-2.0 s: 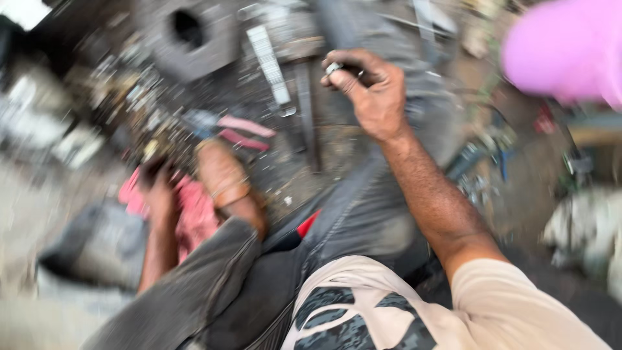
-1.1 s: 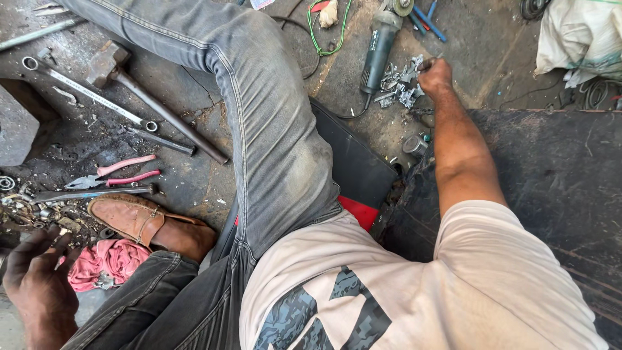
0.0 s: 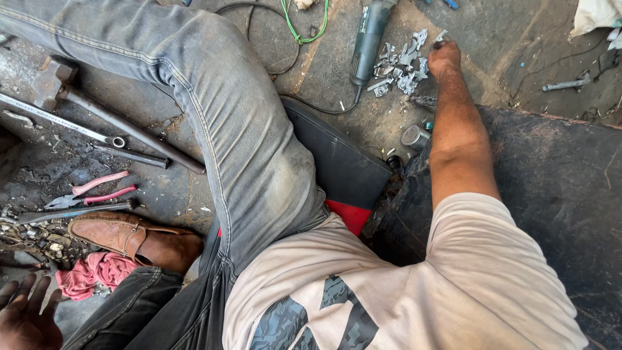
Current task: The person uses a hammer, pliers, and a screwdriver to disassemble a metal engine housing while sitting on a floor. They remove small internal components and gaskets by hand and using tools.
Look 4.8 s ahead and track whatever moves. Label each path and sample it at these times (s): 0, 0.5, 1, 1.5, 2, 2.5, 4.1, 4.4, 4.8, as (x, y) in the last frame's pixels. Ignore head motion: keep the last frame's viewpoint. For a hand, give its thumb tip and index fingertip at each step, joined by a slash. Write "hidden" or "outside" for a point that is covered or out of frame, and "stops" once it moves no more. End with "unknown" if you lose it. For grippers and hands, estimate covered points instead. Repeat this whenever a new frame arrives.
pile of grey metal fragments: (400, 66) (400, 66) (400, 66) (380, 77) (396, 71) (393, 60) stops
small grey metal fragment: (440, 38) (438, 50) hidden hidden hidden hidden hidden hidden hidden
left hand: (19, 296)/(12, 279) (32, 303)/(22, 288) (27, 302)/(18, 286) (23, 298)/(15, 284) (22, 293)/(15, 281) (24, 279)/(21, 264) (86, 251)/(73, 244) (86, 251)/(74, 243) (71, 242)/(41, 238)
right hand: (432, 45)/(430, 41) (427, 50)/(430, 43) (417, 53)/(423, 41) (364, 106)/(384, 42) (382, 79)/(396, 44) (439, 41)/(445, 33) unknown

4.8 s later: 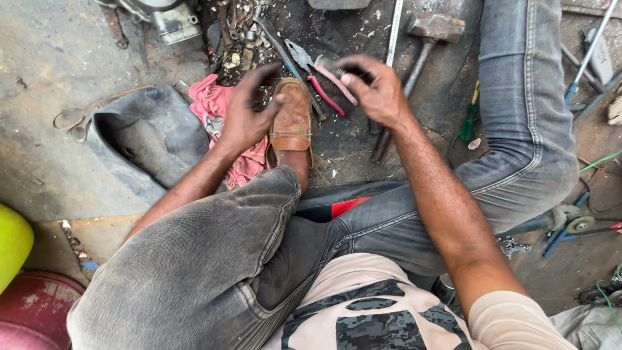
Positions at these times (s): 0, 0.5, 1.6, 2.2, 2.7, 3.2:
left hand: (281, 96)/(275, 66) (299, 101)/(297, 87) unknown
right hand: (343, 75)/(339, 67) (324, 93)/(318, 86) (368, 97)/(372, 86) (370, 103)/(374, 93) (355, 105)/(361, 88) (324, 128)/(338, 111)

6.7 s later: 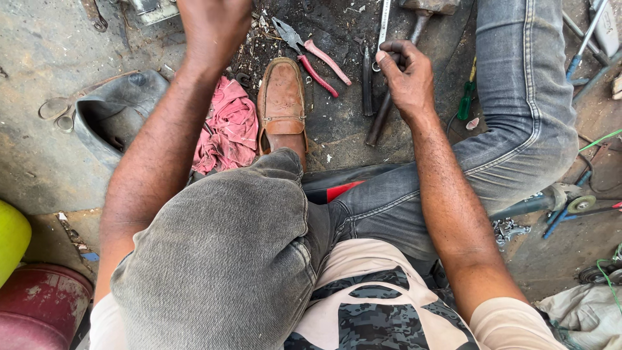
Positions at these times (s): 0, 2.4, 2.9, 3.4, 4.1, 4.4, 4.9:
short sledge hammer: (406, 53) (406, 53) (409, 53) (403, 54) (308, 21) hidden (435, 66)
right hand: (380, 56)/(383, 48) outside (395, 54)/(414, 41) (403, 70)/(445, 14) (399, 38)/outside (466, 79)/(566, 50) (433, 97)/(508, 28)

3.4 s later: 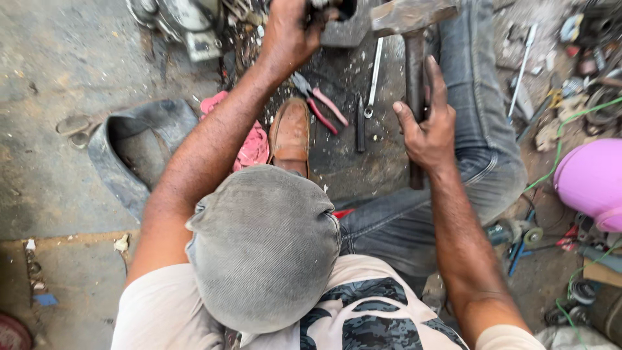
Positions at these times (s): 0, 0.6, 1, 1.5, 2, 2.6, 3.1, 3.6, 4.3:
short sledge hammer: (415, 73) (379, 36) (519, 41) (464, 66) (378, 109) hidden hidden hidden (359, 131)
blue steel chisel: (319, 6) (328, 2) (340, 0) outside (283, 82) (269, 70) stops
left hand: (334, 12)/outside (333, 8)/outside (335, 12)/outside (326, 1)/outside (256, 50)/(252, 58) (172, 153)/(160, 145) (75, 246)/(28, 251) (78, 241)/(8, 234) (86, 190)/(75, 188)
right hand: (397, 104)/(427, 66) (402, 74)/(396, 21) (456, 86)/(516, 49) (434, 103)/(479, 56) (375, 124)/(378, 125) (354, 123)/(361, 117) (367, 125)/(374, 115) (376, 130)/(384, 116) (369, 131)/(372, 109)

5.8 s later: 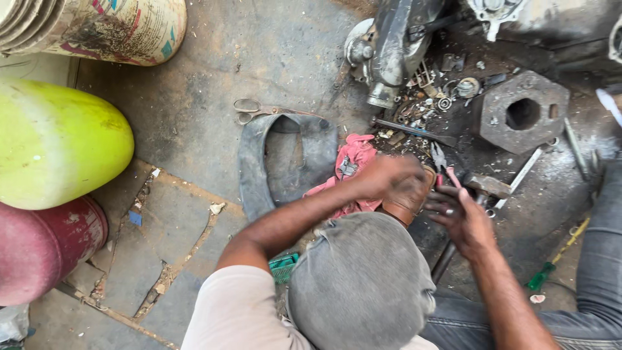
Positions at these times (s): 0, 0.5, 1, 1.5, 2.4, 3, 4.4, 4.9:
left hand: (400, 183)/(420, 169) (392, 185)/(398, 177) (426, 190)/(429, 186) (421, 185)/(429, 177) (412, 179)/(410, 175) (424, 153)/(421, 144) (436, 120)/(437, 108) (476, 117)/(477, 107)
right hand: (463, 195)/(445, 192) (533, 187)/(526, 186) (463, 194)/(473, 177) (559, 279)/(570, 276) outside (526, 202)/(524, 190) (511, 213)/(516, 204) (511, 213)/(516, 204)

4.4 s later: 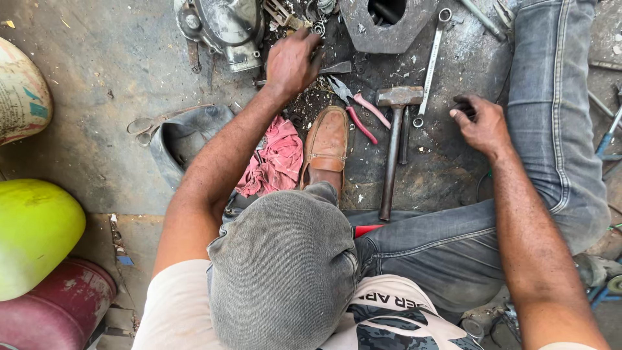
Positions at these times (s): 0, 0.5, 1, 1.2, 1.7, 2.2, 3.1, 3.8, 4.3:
pink rag: (274, 157) (274, 157) (274, 157) (274, 157) (274, 157) (274, 157) (268, 162) (251, 153) (222, 166)
left hand: (324, 55)/(319, 41) (355, 34)/(350, 22) (301, 100)/(301, 88) (298, 103)/(299, 92) (294, 104)/(295, 89) (274, 100)/(270, 84) (251, 150)/(250, 144) (242, 150)/(240, 139) (178, 155)/(231, 157)
right hand: (452, 112)/(457, 99) (451, 112)/(456, 99) (439, 111)/(444, 100) (440, 111)/(444, 99) (443, 109)/(449, 96) (445, 107)/(450, 94) (450, 110)/(456, 99) (451, 112)/(456, 99) (389, 117)/(392, 107)

